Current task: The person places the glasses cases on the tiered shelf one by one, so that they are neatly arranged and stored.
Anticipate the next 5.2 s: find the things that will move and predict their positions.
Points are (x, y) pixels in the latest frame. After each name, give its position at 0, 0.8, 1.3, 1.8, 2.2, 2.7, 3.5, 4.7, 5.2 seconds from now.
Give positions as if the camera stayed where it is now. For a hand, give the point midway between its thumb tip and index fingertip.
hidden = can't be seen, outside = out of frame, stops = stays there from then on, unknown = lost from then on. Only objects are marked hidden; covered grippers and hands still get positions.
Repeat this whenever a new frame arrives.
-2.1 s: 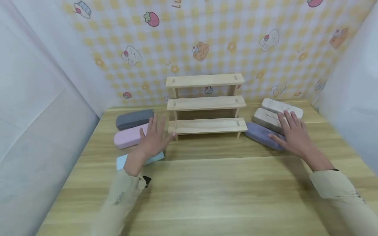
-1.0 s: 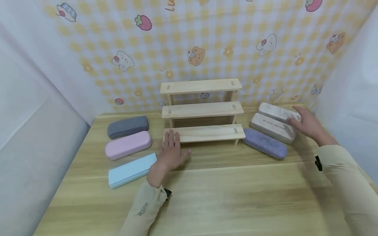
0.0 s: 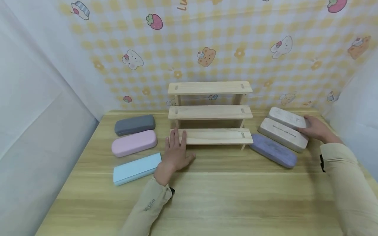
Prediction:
white patterned glasses case: (288, 119) (294, 119) (301, 100) (271, 88) (237, 80) (210, 78) (191, 83) stops
right hand: (301, 122) (306, 122) (313, 103) (281, 88) (249, 82) (221, 78) (201, 80) (198, 79) (211, 78)

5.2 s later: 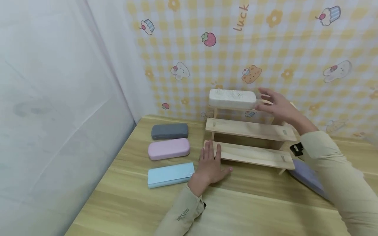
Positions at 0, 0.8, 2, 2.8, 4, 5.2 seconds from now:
beige glasses case with lettering: (333, 166) (333, 166) (330, 164) (350, 138) (301, 108) (290, 104)
right hand: (257, 96) (331, 128) (339, 169) (357, 141) (311, 109) (308, 103)

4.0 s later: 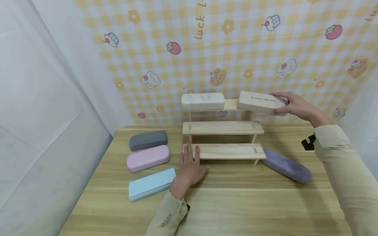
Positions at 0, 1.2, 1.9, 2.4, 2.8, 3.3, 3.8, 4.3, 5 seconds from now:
beige glasses case with lettering: (262, 103) (253, 100) (248, 101) stops
right hand: (271, 102) (268, 97) (263, 97) (263, 97) (262, 97) (267, 97) (282, 119) (298, 156) (291, 169)

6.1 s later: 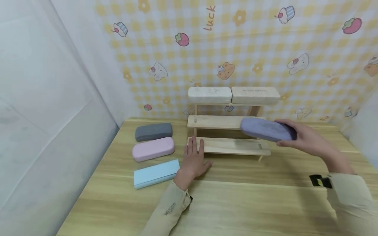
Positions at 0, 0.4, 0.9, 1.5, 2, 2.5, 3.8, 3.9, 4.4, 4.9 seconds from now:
purple glasses case: (268, 130) (237, 121) (219, 120) (210, 118) stops
right hand: (275, 131) (244, 121) (225, 120) (215, 117) (214, 117) (225, 120) (259, 151) stops

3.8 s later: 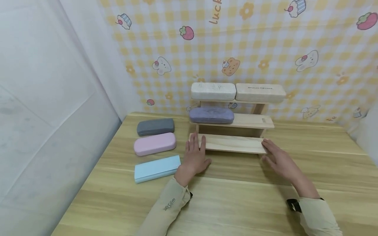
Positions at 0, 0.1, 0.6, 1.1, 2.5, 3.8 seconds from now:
dark gray glasses case: (156, 127) (156, 127) (156, 127) (156, 127) (157, 126) (145, 114)

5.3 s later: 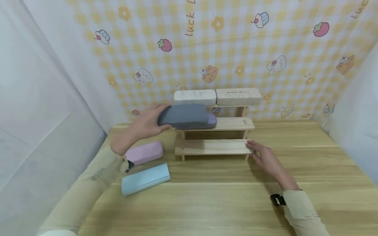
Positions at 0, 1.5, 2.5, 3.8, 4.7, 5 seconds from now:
dark gray glasses case: (183, 117) (246, 115) (243, 118) stops
left hand: (169, 116) (233, 115) (234, 116) (233, 117) (144, 145) (132, 150)

